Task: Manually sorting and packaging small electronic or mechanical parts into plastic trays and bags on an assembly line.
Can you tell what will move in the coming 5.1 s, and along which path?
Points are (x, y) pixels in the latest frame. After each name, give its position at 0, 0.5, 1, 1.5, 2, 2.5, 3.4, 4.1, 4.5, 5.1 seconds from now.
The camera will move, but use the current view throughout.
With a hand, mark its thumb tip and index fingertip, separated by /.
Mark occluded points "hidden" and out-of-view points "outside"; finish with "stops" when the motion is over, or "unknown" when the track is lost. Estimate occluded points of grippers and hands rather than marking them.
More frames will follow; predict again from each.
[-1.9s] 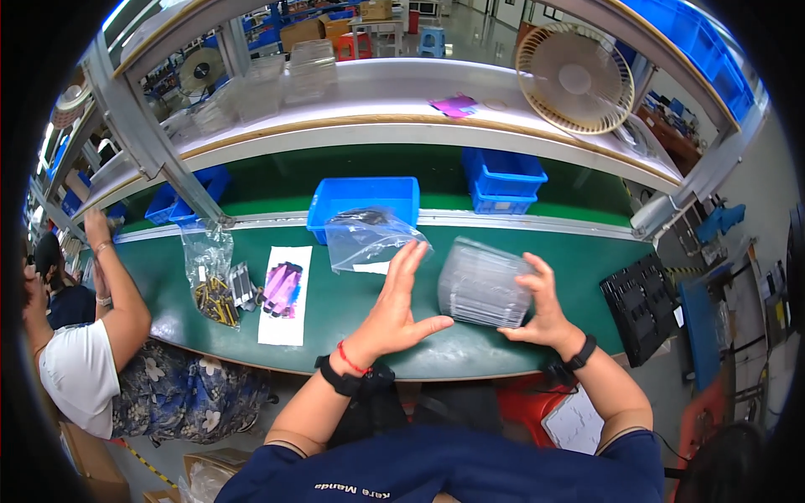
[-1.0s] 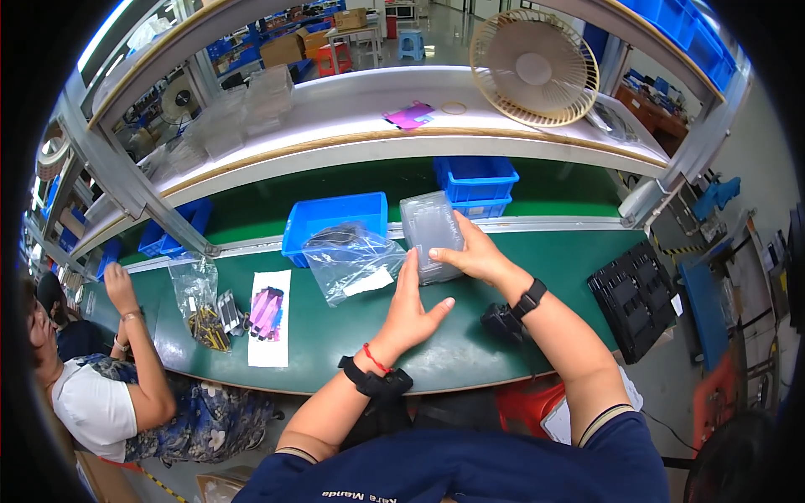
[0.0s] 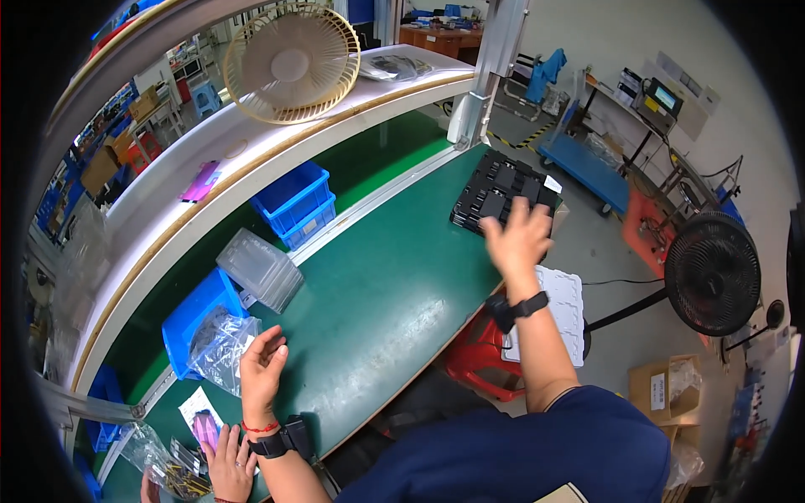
stack of clear plastic trays: (260, 269) (260, 269) (260, 269) (244, 266) (267, 264) stops
black molded tray: (506, 196) (498, 204) (484, 203) stops
clear plastic bag of parts: (224, 348) (224, 348) (213, 351) (205, 339) (224, 329) stops
clear plastic tray: hidden hidden hidden hidden (310, 308) (322, 336) (298, 375) (291, 377) (282, 382) (282, 388)
clear plastic tray: hidden hidden hidden hidden hidden (350, 290) (334, 332) (333, 338) (318, 353) (317, 355)
clear plastic tray: hidden hidden hidden hidden hidden hidden hidden (429, 247) (386, 280) (386, 280)
left hand: (284, 350)/(277, 330) (279, 345)/(274, 330) (268, 337)/(258, 329) (265, 340)/(257, 331) (313, 325)/(312, 321) (314, 345)/(319, 346) (303, 394)/(287, 385) (369, 389)/(354, 365) (345, 405)/(328, 382) (323, 415)/(308, 406)
right hand: (486, 229)/(518, 207) (533, 221)/(545, 209) (325, 260)/(328, 220) (261, 277)/(264, 215) (329, 349)/(323, 285) (361, 328)/(362, 280) (273, 279)/(280, 236) (435, 275)/(438, 242) (418, 281)/(424, 247) (512, 204)/(523, 191)

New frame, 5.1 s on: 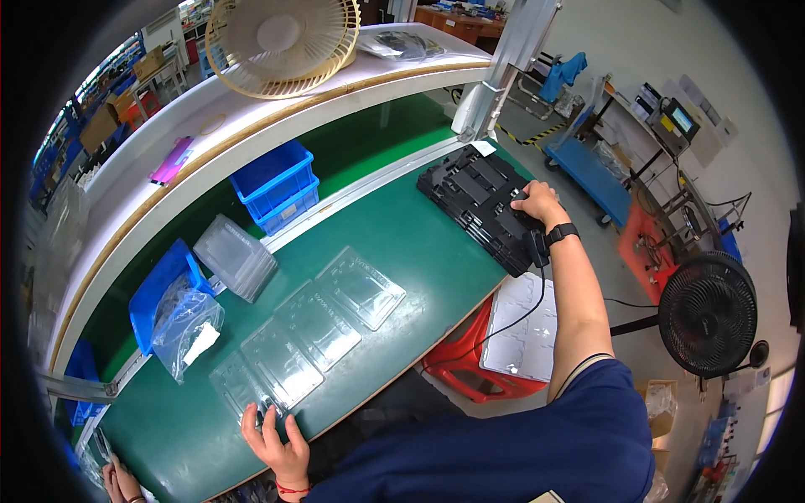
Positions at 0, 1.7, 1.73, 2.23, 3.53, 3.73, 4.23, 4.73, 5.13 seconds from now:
flat black battery: hidden (243, 369) (247, 364) (289, 366) (281, 366) stops
flat black battery: hidden hidden hidden hidden hidden hidden hidden (328, 320) (299, 357)
flat black battery: hidden hidden hidden hidden hidden hidden hidden (333, 287) (374, 271)
left hand: (286, 422)/(271, 413) (288, 416)/(275, 418) (288, 417)/(274, 418) (322, 411)/(308, 400) (312, 419)/(295, 410) (313, 419)/(295, 411) (318, 413)/(301, 402) (373, 390)/(345, 352) unknown
right hand: (513, 209)/(527, 196) (258, 381)/(250, 332) (258, 375)/(253, 325) (294, 353)/(296, 324) (476, 170)/(492, 156) (473, 167)/(498, 154) (484, 168)/(488, 151) (333, 302)/(341, 282) (367, 266)/(371, 240)

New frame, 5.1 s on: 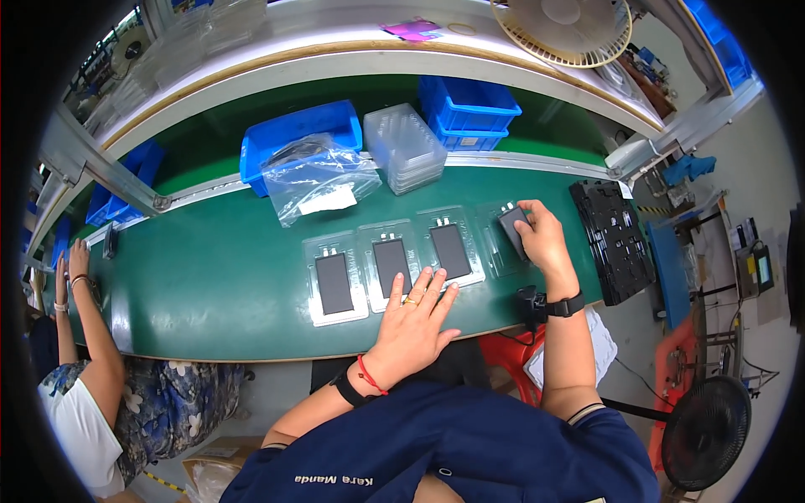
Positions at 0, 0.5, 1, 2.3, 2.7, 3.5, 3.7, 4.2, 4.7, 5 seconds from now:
clear plastic bag of parts: (317, 180) (317, 180) (312, 164) (289, 135) (289, 135) (289, 136) (288, 136) (284, 139) (274, 147) (274, 147)
flat black battery: (516, 231) (495, 243) (465, 255) stops
bunch of black and yellow strips: hidden hidden hidden hidden hidden (270, 128) (258, 134) (248, 141) (240, 217) (267, 274)
right hand: (507, 225)/(518, 207) (496, 238)/(505, 218) (468, 250)/(478, 227) (468, 254)/(479, 231) (467, 255)/(478, 232) (470, 253)/(480, 229) (472, 255)/(482, 230) (472, 247)/(478, 226) (308, 232)/(309, 218) (297, 265)/(308, 263)

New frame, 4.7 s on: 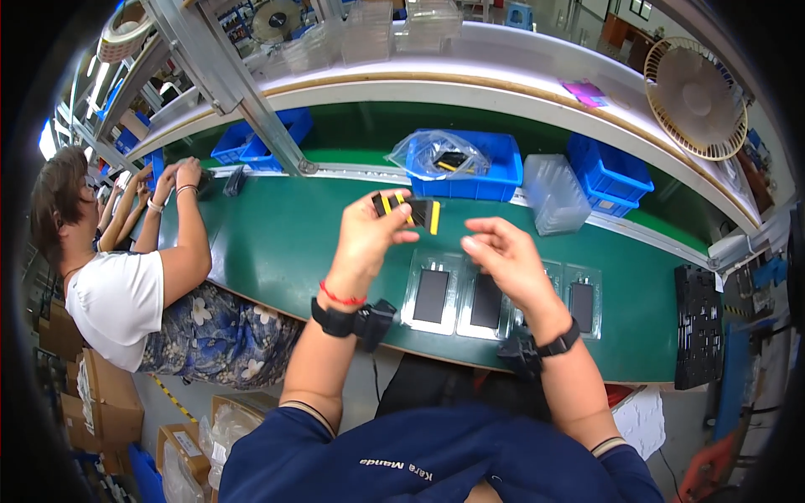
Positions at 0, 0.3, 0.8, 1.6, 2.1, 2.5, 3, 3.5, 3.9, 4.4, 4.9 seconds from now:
black molded tray: (698, 326) (698, 326) (698, 326) (698, 326) (698, 326) (698, 326) (698, 326) (698, 326) (698, 326) (725, 332) (630, 444)
clear plastic tray: (431, 292) (431, 292) (431, 292) (431, 292) (431, 292) (431, 292) (385, 274) (245, 245) (249, 245) (234, 213) (234, 213)
clear plastic tray: (485, 299) (485, 299) (485, 299) (485, 299) (485, 299) (485, 299) (434, 286) (279, 246) (276, 244) (257, 201) (257, 201)
clear plastic tray: (543, 284) (543, 284) (543, 284) (543, 284) (543, 284) (543, 284) (487, 290) (308, 249) (304, 241) (272, 218) (272, 218)
clear plastic tray: (581, 301) (581, 301) (581, 301) (581, 301) (581, 301) (581, 301) (534, 299) (341, 253) (268, 227) stops
flat black battery: (430, 296) (430, 296) (430, 296) (430, 296) (430, 296) (430, 296) (382, 279) (242, 245) (244, 245) (242, 238) (238, 228)
flat black battery: (485, 302) (485, 302) (485, 302) (485, 302) (485, 302) (485, 302) (433, 289) (279, 248) (276, 244) (254, 215) (254, 215)
flat black battery: (538, 301) (538, 301) (538, 301) (538, 301) (538, 301) (538, 301) (486, 294) (307, 252) (303, 244) (278, 216) (278, 216)
flat black battery: (581, 307) (581, 307) (581, 307) (581, 307) (581, 307) (581, 307) (533, 304) (340, 255) (267, 229) stops
bunch of black and yellow strips: (400, 207) (407, 266) (425, 277) (483, 288) (446, 250) (438, 163) hidden hidden hidden hidden hidden
black adhesive strip with yellow tab: hidden (443, 282) (429, 311) (429, 311) (429, 311) (429, 311) hidden hidden hidden hidden hidden
black adhesive strip with glossy film: hidden hidden (449, 283) (470, 295) (483, 303) (483, 303) (426, 295) hidden hidden hidden hidden
black adhesive strip with glossy film: hidden hidden hidden (536, 302) (531, 307) (531, 307) (479, 304) hidden hidden hidden hidden
black adhesive strip with glossy film: hidden hidden hidden hidden (576, 302) (589, 316) (544, 312) hidden hidden hidden hidden
left hand: (408, 206)/(407, 194) (416, 261)/(413, 249) (439, 276)/(435, 264) (497, 290)/(491, 281) (460, 247)/(462, 244) (427, 172)/(441, 153) (423, 321)/(399, 286) (257, 263)/(247, 248) (287, 255)/(280, 240) (481, 330)/(489, 308) (486, 332)/(494, 308)
right hand: (465, 242)/(466, 231) (438, 268)/(448, 270) (454, 278)/(460, 268) (543, 299)/(552, 290) (580, 295)/(581, 300) (605, 302)/(612, 303) (556, 297)/(557, 296) (351, 275)/(362, 253) (662, 316)/(676, 306) (704, 344)/(716, 338) (616, 423)/(617, 433)

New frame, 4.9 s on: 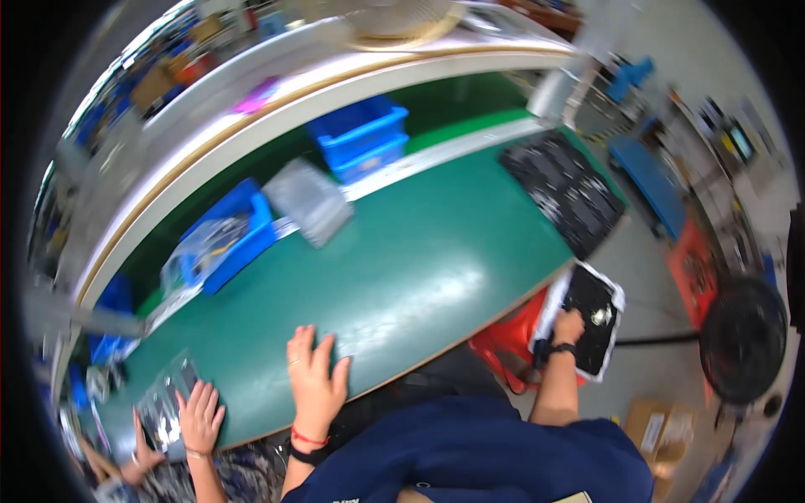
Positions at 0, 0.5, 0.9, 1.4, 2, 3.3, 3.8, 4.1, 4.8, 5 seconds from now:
black molded tray: (589, 319) (568, 315) stops
clear plastic tray: hidden hidden hidden (339, 254) (372, 267) stops
clear plastic tray: hidden hidden hidden (342, 251) (449, 228) (449, 228) (428, 238) (426, 250) stops
clear plastic tray: hidden hidden hidden hidden hidden (294, 325) (289, 319) (278, 332) (276, 340) (276, 340)
clear plastic tray: hidden hidden hidden hidden hidden (348, 296) (332, 312) stops
left hand: (342, 362)/(329, 340) (365, 306)/(358, 283) (336, 269)/(341, 265) (334, 267)/(339, 269) (356, 277)/(351, 261) (267, 332)/(273, 332) (362, 364)/(327, 327) (326, 375)/(286, 352) (306, 375)/(286, 360) (309, 379)/(287, 363)
right hand: (561, 311)/(570, 318) (336, 216)/(347, 178) (309, 211)/(324, 161) (361, 287)/(373, 230) (310, 230)/(316, 164) (376, 311)/(391, 260) (419, 267)/(444, 227) (561, 196)/(576, 180) (577, 197)/(599, 185) (567, 206)/(574, 194)

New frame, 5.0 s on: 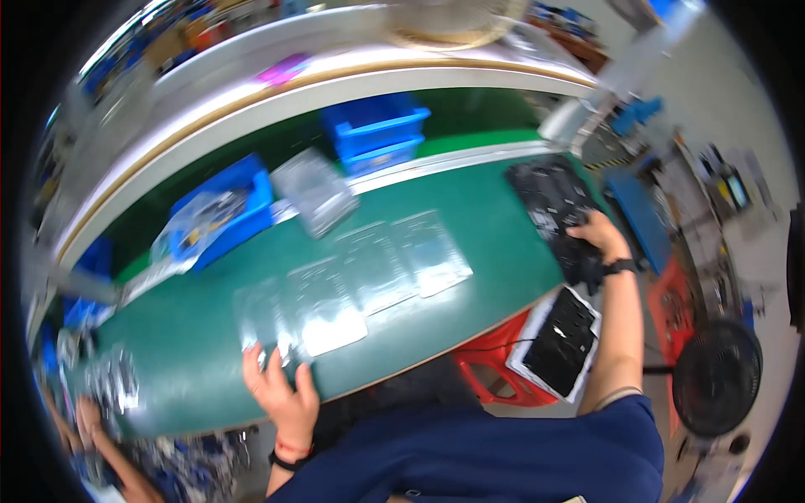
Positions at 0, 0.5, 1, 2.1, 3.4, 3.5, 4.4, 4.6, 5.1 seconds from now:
clear plastic bag of parts: (200, 223) (200, 223) (200, 223) (200, 223) (200, 223) (200, 223) (200, 223) (200, 223) (222, 219)
flat black battery: hidden (376, 266) (267, 332) stops
flat black battery: hidden (394, 241) (288, 282) (328, 311) stops
flat black battery: hidden hidden hidden hidden (393, 259) (387, 264) (369, 280) stops
flat black battery: hidden hidden hidden hidden (404, 232) (396, 235) (423, 259) (423, 268) (423, 268)
left hand: (296, 369)/(276, 351) (300, 364)/(285, 358) (310, 359)/(281, 350) (323, 374)/(310, 359) (332, 375)/(326, 369) (333, 375)/(327, 369) (241, 364)/(230, 350) (186, 289)/(184, 279) (208, 249)/(216, 236)
right hand: (569, 234)/(577, 224) (410, 243)/(419, 226) (292, 297)/(305, 254) (566, 187)/(577, 186) (418, 237)/(424, 221) (405, 244)/(412, 227) (431, 259)/(444, 222) (439, 258)/(454, 222) (437, 279)/(440, 251)

